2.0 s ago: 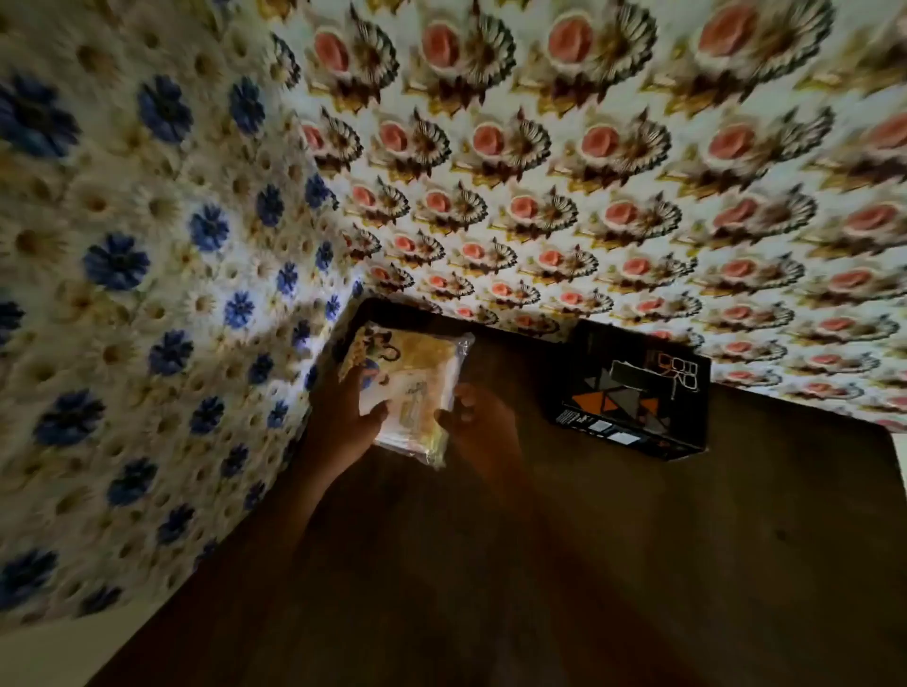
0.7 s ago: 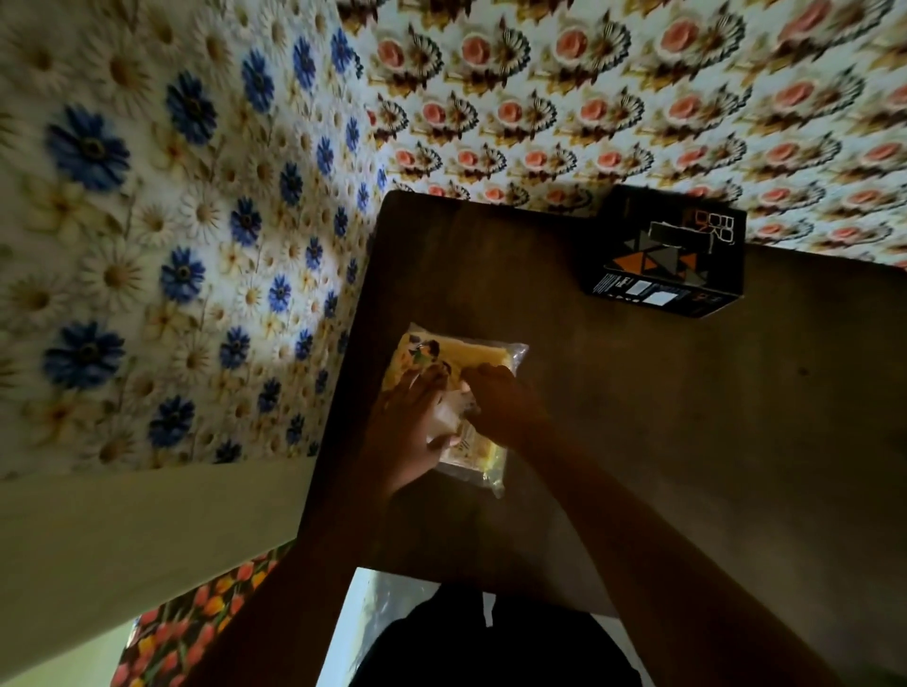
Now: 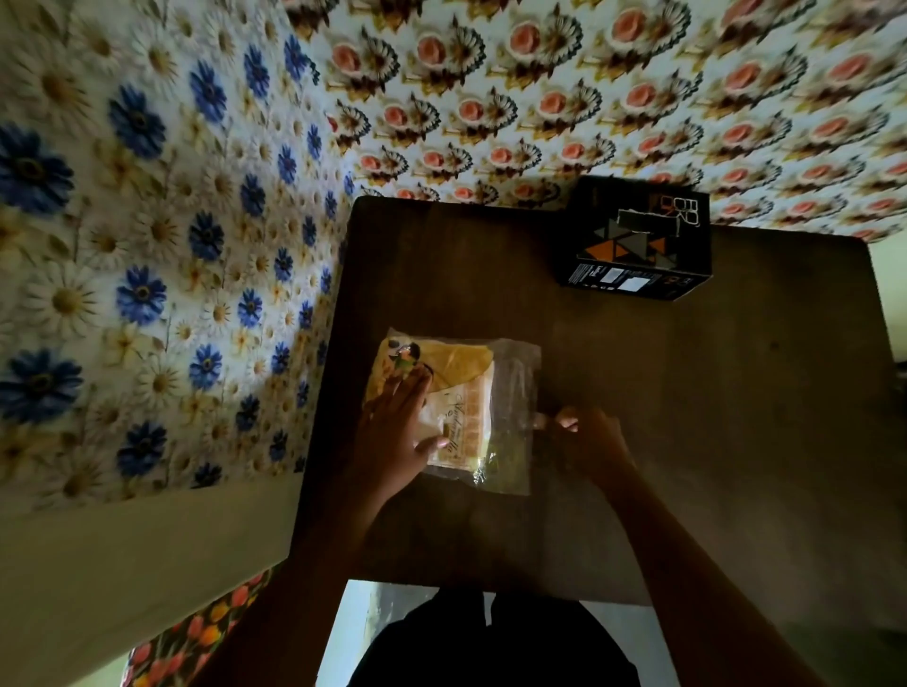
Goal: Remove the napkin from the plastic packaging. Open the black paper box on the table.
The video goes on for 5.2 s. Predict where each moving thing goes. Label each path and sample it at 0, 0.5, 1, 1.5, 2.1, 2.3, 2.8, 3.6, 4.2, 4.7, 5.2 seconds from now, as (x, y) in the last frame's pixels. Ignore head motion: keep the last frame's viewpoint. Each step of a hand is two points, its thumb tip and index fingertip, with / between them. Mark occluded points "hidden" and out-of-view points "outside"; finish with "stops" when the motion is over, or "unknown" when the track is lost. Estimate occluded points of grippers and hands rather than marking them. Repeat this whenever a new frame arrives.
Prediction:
clear and yellow plastic packaging: (448, 411) (450, 412) (453, 411) (454, 405) (451, 402) (448, 405) (424, 420) (411, 398) (424, 393) (430, 386) (430, 386)
stack of white napkins with orange border: (439, 405) (439, 405) (439, 405) (439, 405) (442, 405) (440, 407) (439, 422) (553, 412) (627, 459) stops
left hand: (449, 437)/(423, 371) (448, 438)/(424, 371) (449, 439)/(424, 372) (451, 428)/(424, 371) (413, 394)/(385, 387) (410, 395)/(384, 383) (344, 391)/(343, 402) (442, 422)/(417, 392) (471, 427)/(435, 381) (484, 408)/(464, 380) (600, 319)/(579, 290)
right hand: (543, 421)/(552, 436) (524, 387)/(524, 388) (559, 383)/(542, 378) (521, 407)/(506, 403) (486, 396)/(500, 380) (475, 405)/(490, 394) (462, 416)/(476, 392) (571, 407)/(584, 396) (643, 458)/(646, 452) (648, 442)/(667, 434) (685, 342)/(697, 344)

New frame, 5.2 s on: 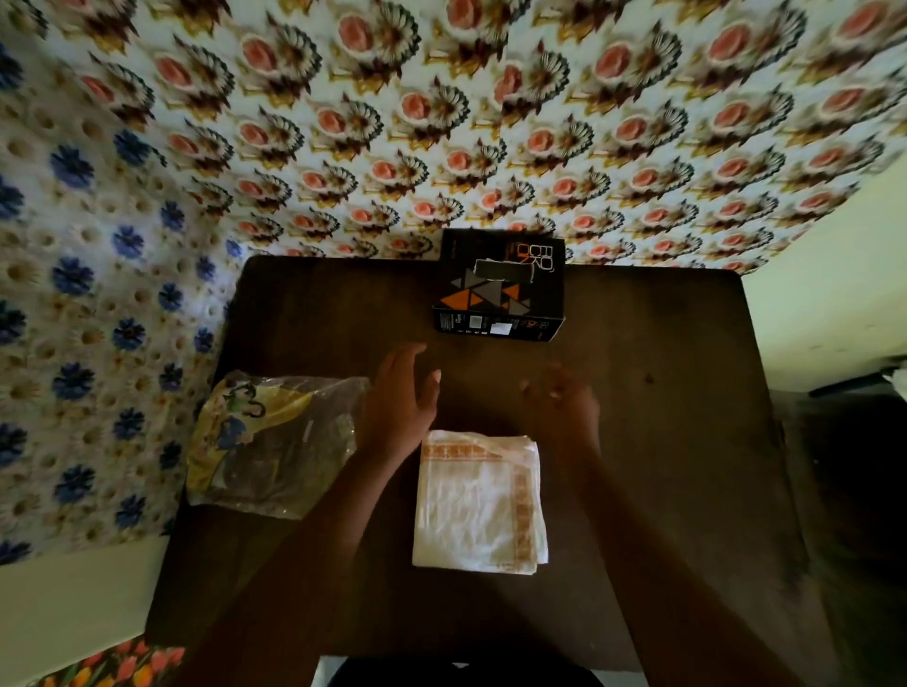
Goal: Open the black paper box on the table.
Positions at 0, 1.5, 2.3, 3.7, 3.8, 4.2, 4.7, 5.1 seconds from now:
black paper box with orange triangles: (500, 285) (503, 358) (510, 358) (528, 320) (527, 318) (527, 313) (523, 312) (519, 312)
left hand: (437, 369)/(421, 341) (468, 380)/(452, 346) (464, 380)/(448, 349) (469, 324)/(474, 287) (454, 323)/(457, 285) (456, 310)/(452, 281) (457, 326)/(457, 298) (456, 322)/(429, 292)
right hand: (526, 386)/(535, 389) (576, 373)/(569, 367) (606, 387)/(591, 375) (521, 389)/(516, 296) (521, 377)/(524, 286) (530, 319)/(569, 274) (581, 311)/(590, 276) (537, 339)/(564, 294)

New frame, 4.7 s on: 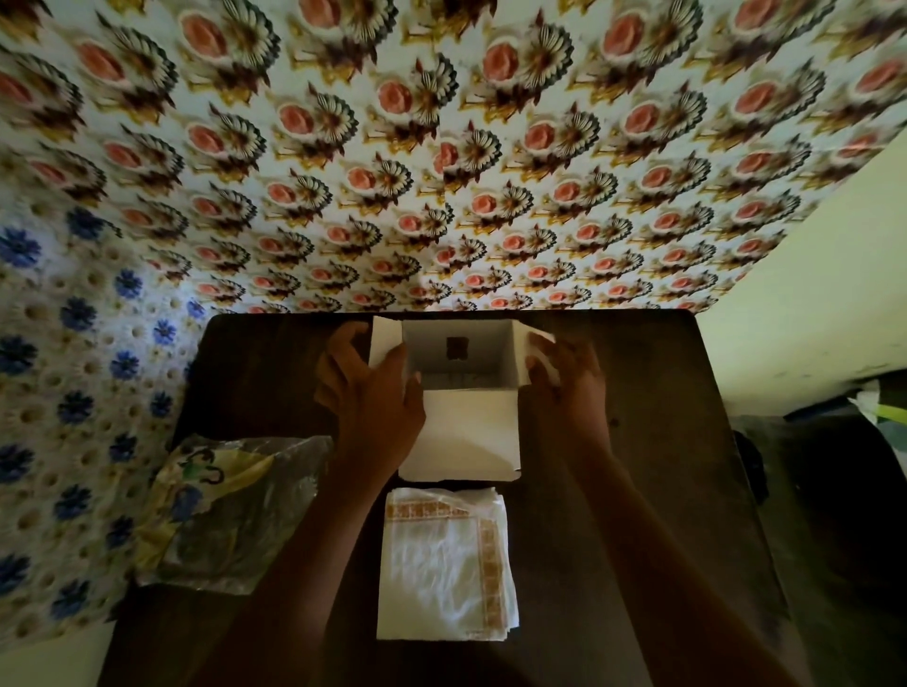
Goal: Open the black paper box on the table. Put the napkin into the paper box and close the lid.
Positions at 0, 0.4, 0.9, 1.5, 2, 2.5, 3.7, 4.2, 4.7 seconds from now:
stack of white napkins with orange border: (446, 564) (446, 564) (446, 564) (446, 564) (446, 564) (446, 564) (440, 514) (435, 404) (422, 300)
black paper box with orange triangles: (459, 380) (452, 382) (441, 376) (425, 386) (415, 396) stops
left hand: (411, 385)/(410, 356) (409, 381)/(384, 351) (425, 402)/(388, 354) (412, 415)/(366, 371) (384, 506)/(360, 495) (430, 559)/(410, 561) (392, 509)/(387, 465) (409, 460)/(357, 358) (403, 339)/(369, 298)
right hand: (532, 364)/(539, 329) (490, 395)/(516, 347) (476, 405)/(501, 346) (473, 419)/(504, 370) (489, 501)/(516, 464) (476, 554)/(502, 529) (487, 537)/(494, 479) (460, 426)/(485, 376) (482, 317)/(486, 288)

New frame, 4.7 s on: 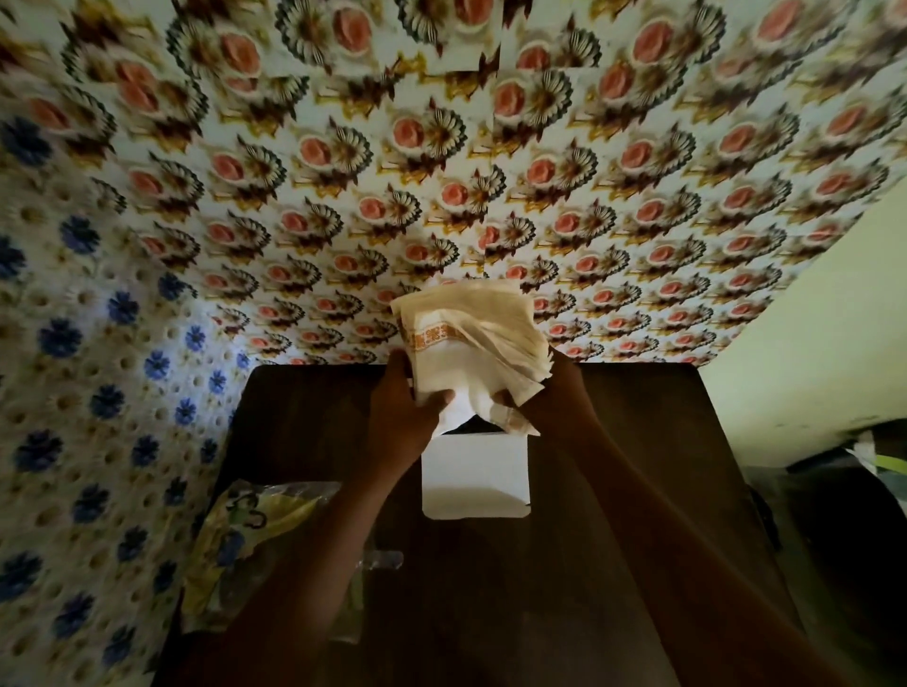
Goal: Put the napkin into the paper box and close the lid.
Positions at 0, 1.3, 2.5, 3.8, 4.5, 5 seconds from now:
stack of white napkins with orange border: (472, 354) (474, 380) (470, 405) (478, 408) hidden hidden
left hand: (455, 388)/(423, 352) (453, 414)/(443, 375) (431, 424)/(433, 398) (428, 456)/(449, 394) (439, 401)/(447, 363) (445, 398)/(437, 365)
right hand: (521, 370)/(523, 344) (497, 429)/(503, 379) (503, 417)/(492, 400) (526, 458)/(518, 396) (517, 425)/(519, 364) (513, 428)/(520, 369)

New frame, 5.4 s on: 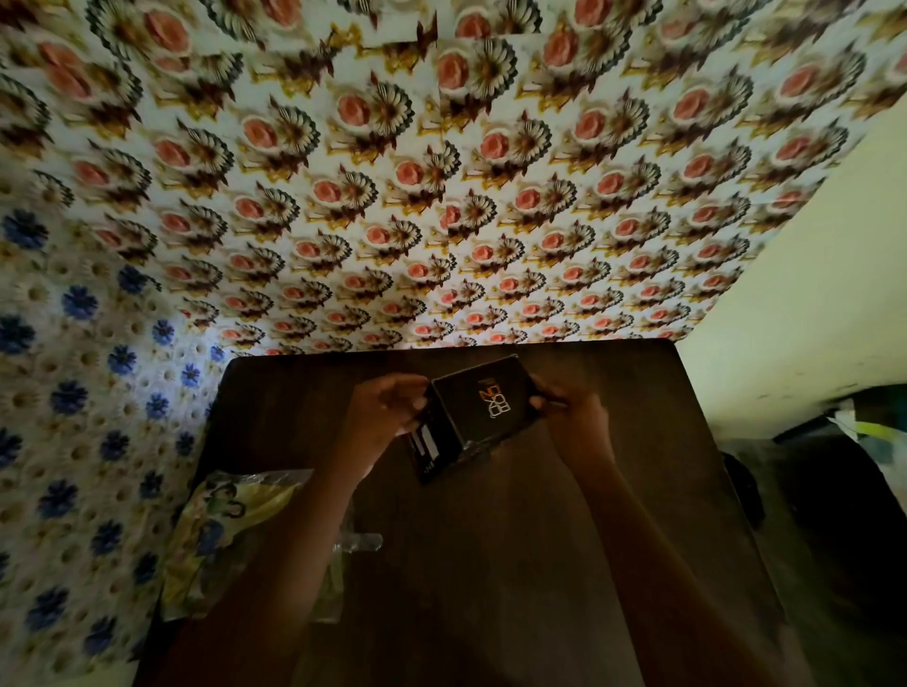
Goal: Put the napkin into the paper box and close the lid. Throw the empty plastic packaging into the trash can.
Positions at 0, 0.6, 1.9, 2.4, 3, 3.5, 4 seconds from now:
clear and yellow plastic packaging: (252, 541) (252, 541) (252, 541) (262, 548) (288, 561) (320, 555) (351, 542)
stack of white napkins with orange border: hidden (487, 396) (451, 352) stops
black paper box with orange triangles: (472, 415) (492, 425) (453, 364) stops
left hand: (422, 399)/(426, 385) (480, 450)/(442, 422) (397, 445)/(382, 421) (244, 585)/(192, 572) (294, 571)/(278, 539) (307, 560)/(299, 520) (341, 548)/(326, 528)
right hand: (538, 401)/(533, 383) (558, 405)/(552, 416) (495, 427)/(491, 452) (349, 505)/(359, 478) (313, 538)/(303, 529) (334, 542)/(324, 520) (377, 582)/(366, 571)

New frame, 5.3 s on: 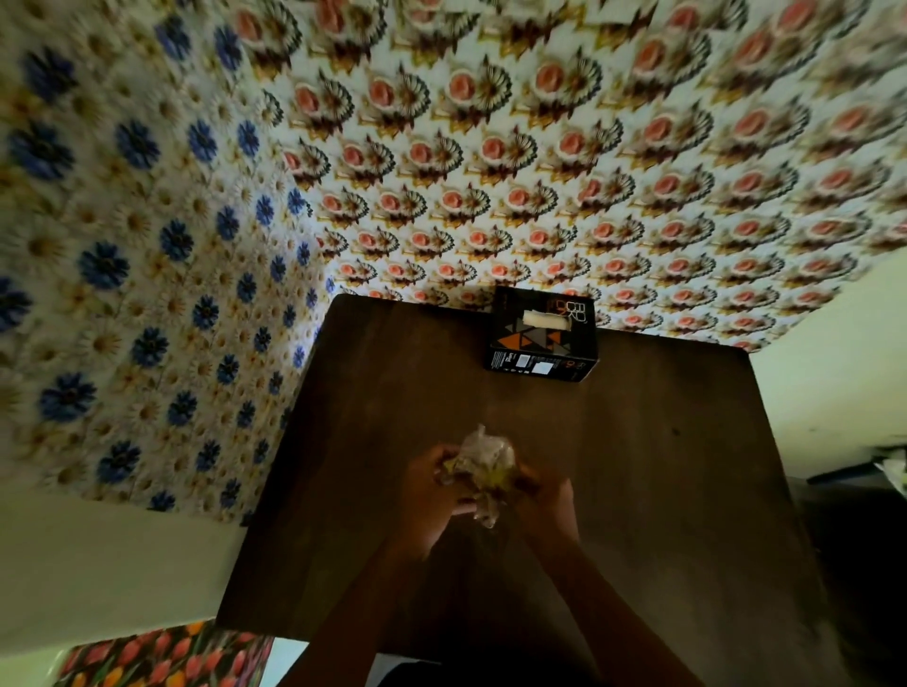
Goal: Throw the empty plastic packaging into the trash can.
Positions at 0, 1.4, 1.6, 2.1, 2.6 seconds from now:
clear and yellow plastic packaging: (485, 470) outside outside outside (821, 505)
left hand: (477, 485)/(474, 462) outside outside outside (772, 522)/(772, 522)
right hand: (500, 486)/(496, 481) outside outside outside (815, 512)/(808, 512)

